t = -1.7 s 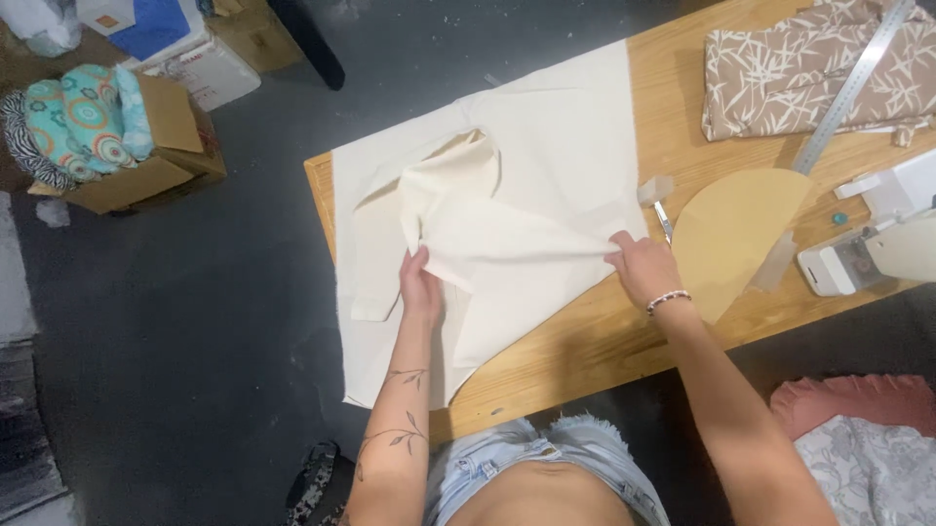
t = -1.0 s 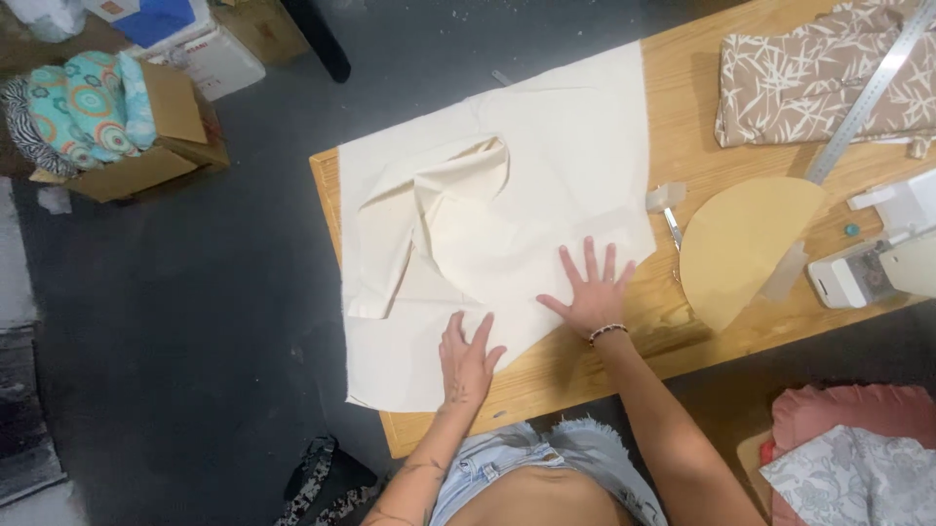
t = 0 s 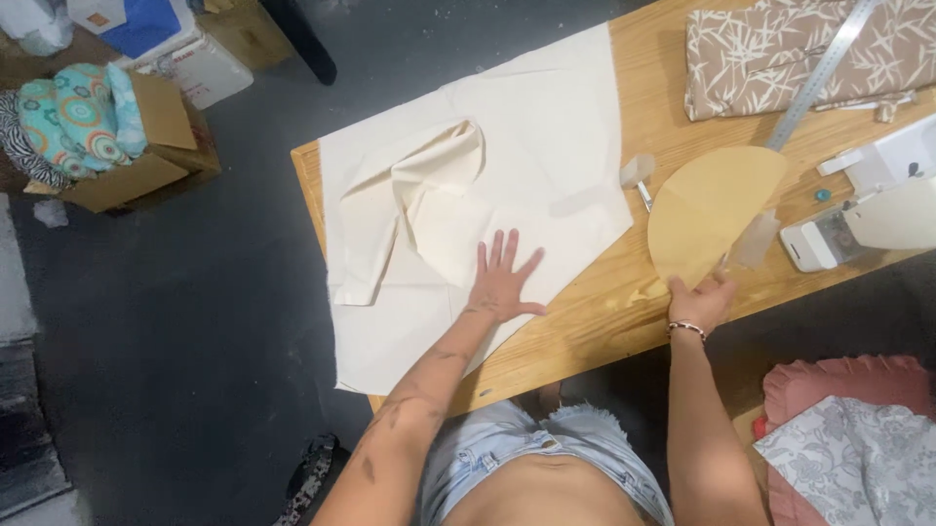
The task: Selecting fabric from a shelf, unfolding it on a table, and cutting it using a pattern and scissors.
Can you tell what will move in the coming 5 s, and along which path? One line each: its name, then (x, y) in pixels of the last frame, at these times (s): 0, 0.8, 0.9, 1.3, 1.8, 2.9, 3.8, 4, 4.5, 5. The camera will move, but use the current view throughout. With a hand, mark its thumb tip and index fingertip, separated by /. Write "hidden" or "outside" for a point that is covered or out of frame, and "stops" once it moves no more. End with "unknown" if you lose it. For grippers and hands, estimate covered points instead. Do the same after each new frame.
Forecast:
tan semicircular paper pattern: (709, 207) (540, 328) (546, 322) (522, 274) (531, 270) (535, 265) (534, 260) (534, 266) (524, 260) (524, 260)
left hand: (546, 311)/(542, 252) (479, 295)/(483, 289) (499, 314)/(487, 294) (491, 336)/(485, 322) (497, 334)/(490, 324) (545, 308)/(540, 298) (511, 306)/(503, 299) (472, 299)/(459, 300) (451, 266)/(443, 272) (438, 277)/(436, 279)
right hand: (673, 280)/(713, 270) (609, 315)/(593, 324) (594, 299)/(582, 304) (584, 245)/(586, 232) (598, 239)/(594, 230) (604, 234)/(602, 231) (571, 273)/(559, 266) (571, 263)/(567, 255) (587, 220)/(599, 202) (605, 218)/(603, 209)

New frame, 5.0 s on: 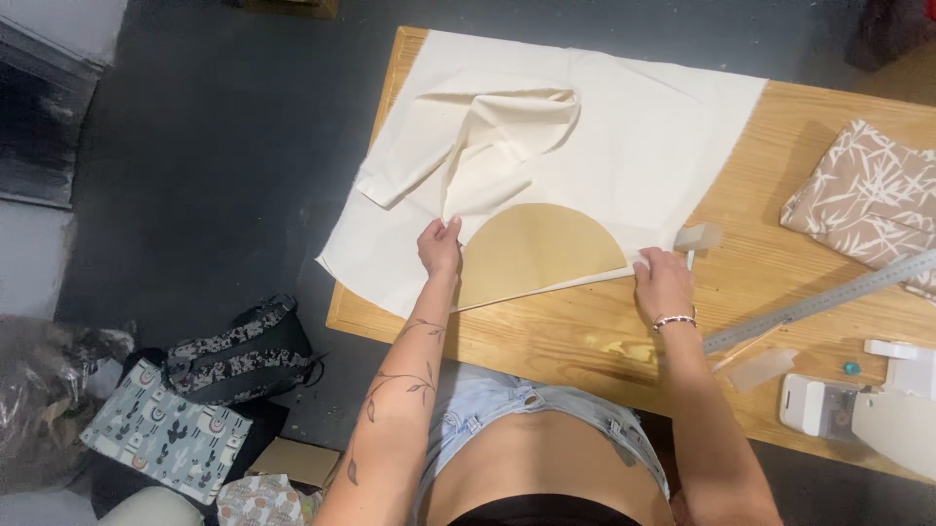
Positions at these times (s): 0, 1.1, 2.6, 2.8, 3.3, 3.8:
tan semicircular paper pattern: (538, 248) (542, 255) (552, 255) stops
left hand: (456, 221)/(453, 223) (555, 295)/(549, 255) (517, 298)/(527, 279) stops
right hand: (636, 263)/(640, 254) (556, 280)/(557, 257) (596, 283)/(585, 255) (601, 283)/(589, 255) (530, 290)/(521, 263) (523, 289)/(517, 259)

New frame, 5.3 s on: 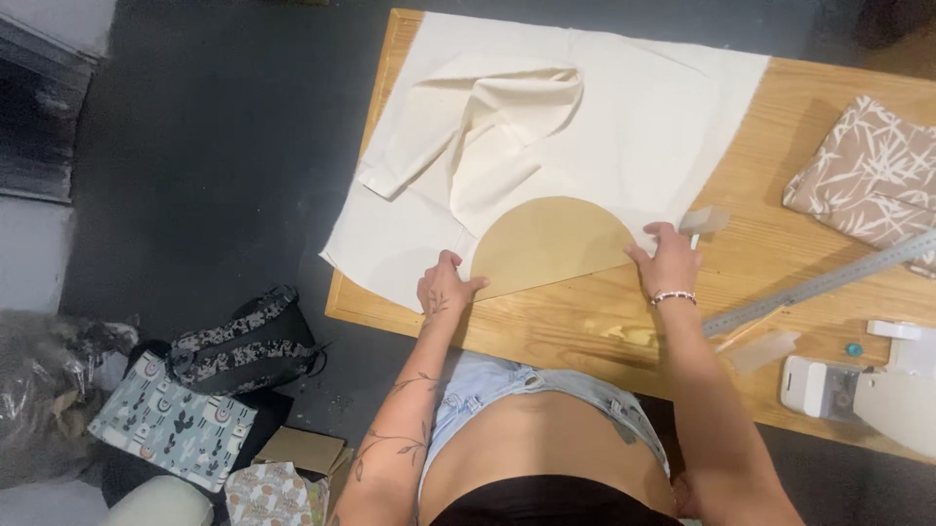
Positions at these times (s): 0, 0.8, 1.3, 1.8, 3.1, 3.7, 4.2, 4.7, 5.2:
left hand: (486, 286)/(458, 267) (491, 290)/(464, 276) (485, 281)/(465, 279) (485, 280)/(461, 272) (512, 303)/(543, 283) (517, 305)/(543, 284) (511, 307)/(538, 286) (505, 302)/(527, 287) (504, 303)/(525, 288)
right hand: (629, 250)/(647, 232) (635, 243)/(647, 240) (632, 241)/(649, 240) (633, 240)/(652, 241) (566, 281)/(608, 244) (561, 299)/(571, 257) (585, 293)/(602, 254) stops

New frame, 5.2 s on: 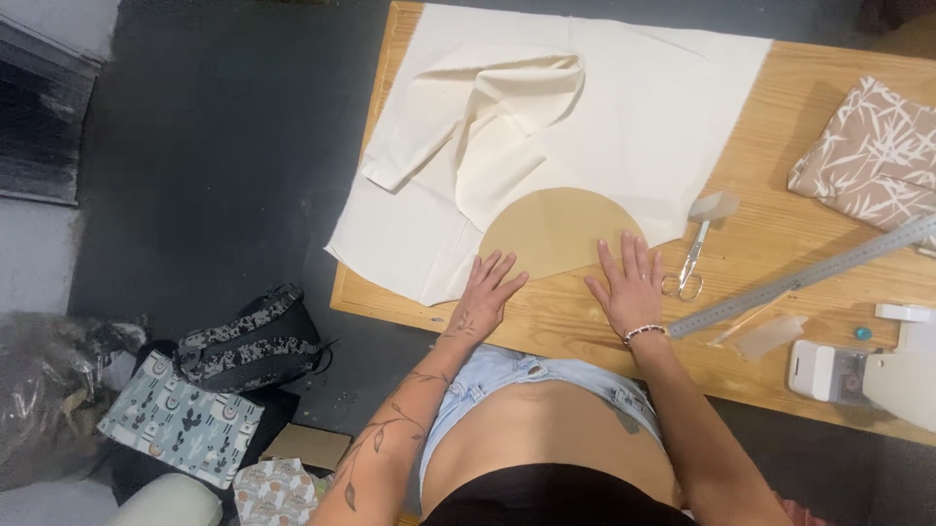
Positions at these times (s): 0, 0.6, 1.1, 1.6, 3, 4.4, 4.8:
small clear plastic pin box: (714, 206) (714, 206) (714, 206) (714, 206) (714, 206) (597, 242) (599, 243)
left hand: (506, 291)/(527, 276) (496, 289)/(516, 269) (487, 280)/(502, 266) (487, 279)/(502, 267) (582, 240)/(584, 236) (588, 260)/(593, 201) (586, 246)/(591, 199)
right hand: (587, 280)/(600, 243) (586, 279)/(596, 246) (587, 279)/(596, 246) (587, 279)/(596, 246) (544, 281)/(595, 228) (613, 267)/(625, 253) (621, 268)/(621, 260)

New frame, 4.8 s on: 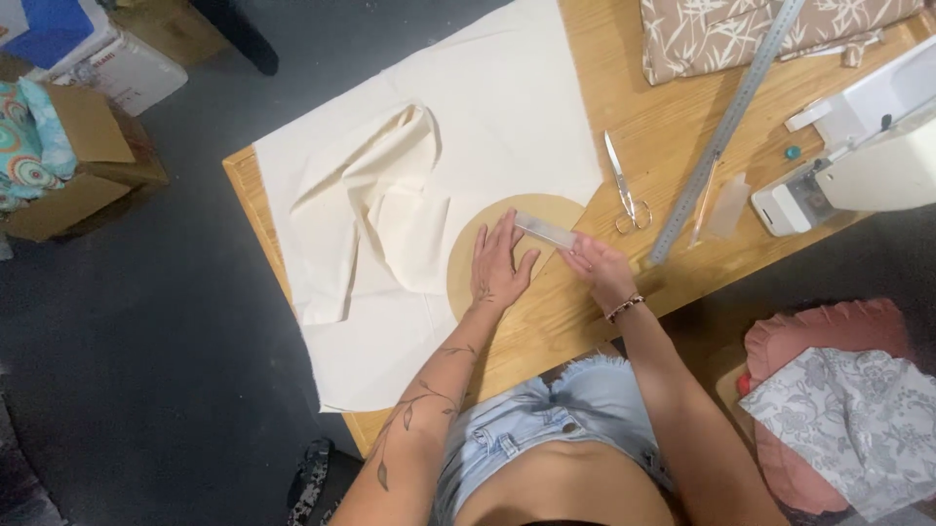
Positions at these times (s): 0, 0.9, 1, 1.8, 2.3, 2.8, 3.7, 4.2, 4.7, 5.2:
small clear plastic pin box: (546, 231) (516, 159) stops
left hand: (539, 246)/(514, 206) (540, 253)/(549, 223) (539, 254)/(550, 224) (543, 257)/(562, 218) (546, 259)/(569, 222) (555, 244)/(563, 214) (547, 229)/(556, 206) (545, 229)/(544, 229) (544, 236)/(561, 214) (541, 235)/(558, 215)
right hand: (578, 238)/(573, 229) (558, 194)/(558, 176) (569, 196)/(564, 187) (609, 230)/(604, 226) (597, 224)/(594, 219) (579, 214)/(576, 211) (576, 207)/(571, 203) (557, 208)/(555, 199) (565, 189)/(560, 176) (540, 176)/(541, 164)

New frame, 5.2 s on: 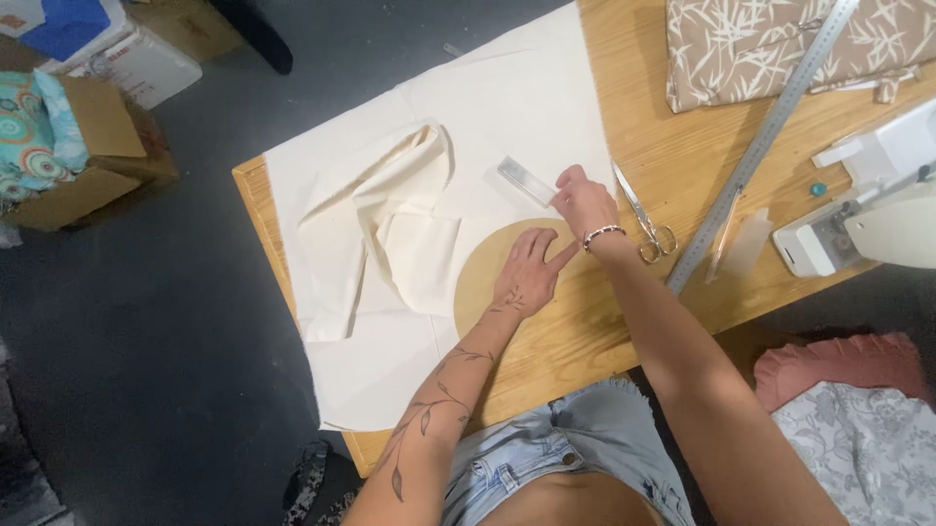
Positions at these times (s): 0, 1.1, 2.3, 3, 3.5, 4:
left hand: (556, 264)/(576, 245) (563, 269)/(537, 243) (534, 274)/(529, 266) (542, 273)/(535, 250) (535, 289)/(493, 264) (539, 281)/(478, 272)
right hand: (558, 204)/(560, 192) (543, 228)/(541, 222) (537, 223)/(531, 209) (637, 273)/(643, 273) (492, 253)/(493, 248) (488, 246)/(490, 245)

